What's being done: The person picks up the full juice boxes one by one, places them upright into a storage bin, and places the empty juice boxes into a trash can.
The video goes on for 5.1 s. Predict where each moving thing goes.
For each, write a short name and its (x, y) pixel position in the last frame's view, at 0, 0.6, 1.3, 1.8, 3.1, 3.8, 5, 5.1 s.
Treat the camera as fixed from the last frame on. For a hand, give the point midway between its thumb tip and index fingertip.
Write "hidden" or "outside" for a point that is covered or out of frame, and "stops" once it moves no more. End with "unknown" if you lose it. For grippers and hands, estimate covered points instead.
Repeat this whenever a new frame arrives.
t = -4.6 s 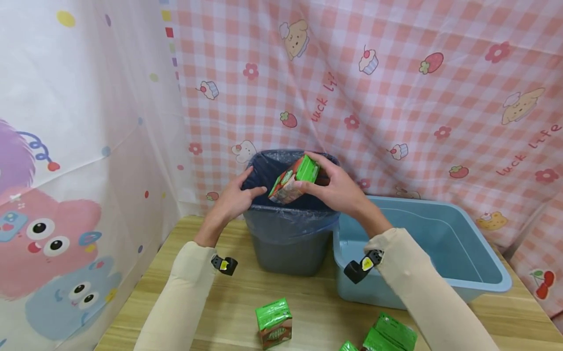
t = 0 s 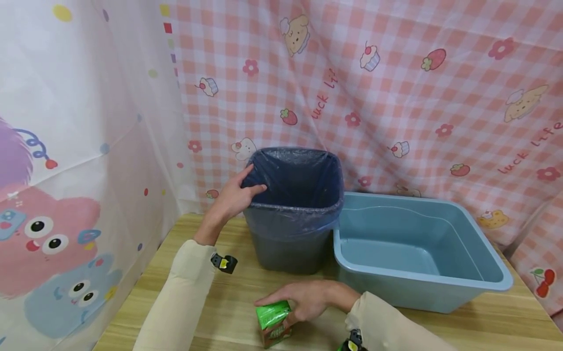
green and brown juice box: (274, 322) (274, 323) (274, 315) (276, 300) (279, 241) (295, 173) stops
right hand: (268, 309) (268, 309) (269, 299) (272, 284) (282, 228) (303, 164) (293, 166) (293, 168)

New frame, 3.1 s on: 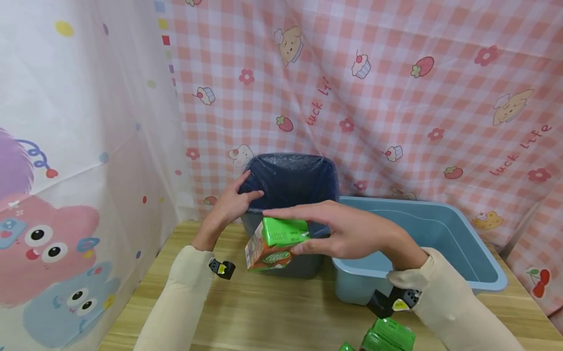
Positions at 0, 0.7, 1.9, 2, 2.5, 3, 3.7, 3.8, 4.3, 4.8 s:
green and brown juice box: (275, 244) (290, 177) (289, 180) (289, 181) (289, 184) (289, 185) (290, 209) stops
right hand: (278, 231) (298, 168) (290, 171) (290, 173) (287, 176) (286, 176) (304, 164) (313, 165) (367, 181) (413, 203)

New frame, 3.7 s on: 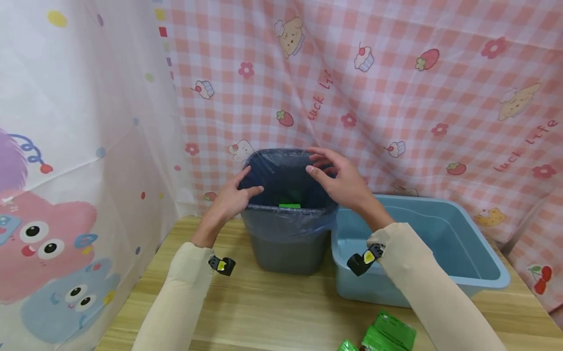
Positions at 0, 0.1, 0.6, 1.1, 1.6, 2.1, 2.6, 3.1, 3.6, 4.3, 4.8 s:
right hand: (305, 160) (314, 161) (369, 178) (416, 200) (445, 211) (449, 222) unknown

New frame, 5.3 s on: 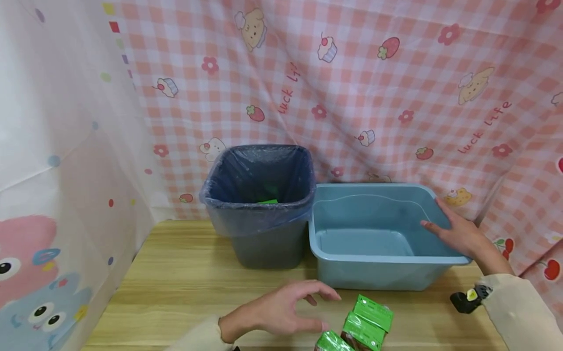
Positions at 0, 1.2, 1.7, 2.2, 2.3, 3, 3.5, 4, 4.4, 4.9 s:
green and brown juice box: (333, 343) (334, 342) (334, 343) (333, 343) (333, 344) (333, 342) (332, 331) (333, 311) (339, 277) (356, 237)
left hand: (331, 306) (338, 333) (337, 344) (337, 344) (336, 345) (337, 343) (334, 328) (334, 296) (339, 262) (353, 221)

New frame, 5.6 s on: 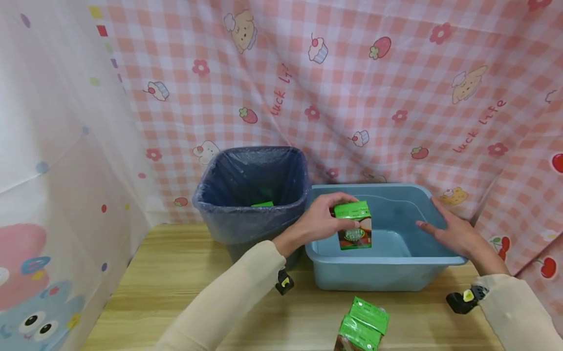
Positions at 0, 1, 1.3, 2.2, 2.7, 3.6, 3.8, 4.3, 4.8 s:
green and brown juice box: (354, 225) (337, 222) (335, 228) (331, 235) (330, 236) (323, 245) stops
left hand: (355, 212) (347, 214) (346, 221) (340, 228) (338, 230) (344, 231) (352, 225) (365, 224) (373, 257)

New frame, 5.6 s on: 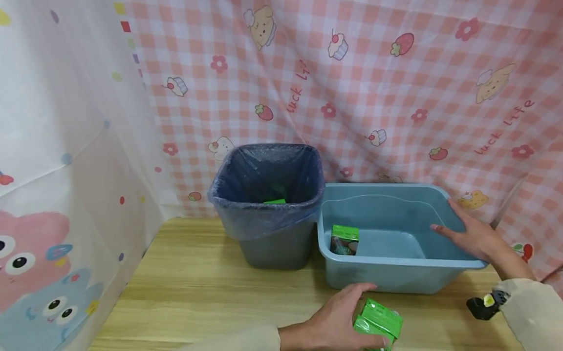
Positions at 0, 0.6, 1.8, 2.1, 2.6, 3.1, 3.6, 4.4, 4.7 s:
green and brown juice box: (372, 331) (373, 335) (360, 330) (357, 330) (355, 330) (354, 322) (351, 320) (359, 279) (370, 249)
left hand: (375, 305) (367, 311) (357, 320) (355, 324) (358, 326) (356, 319) (354, 316) (365, 269) (374, 235)

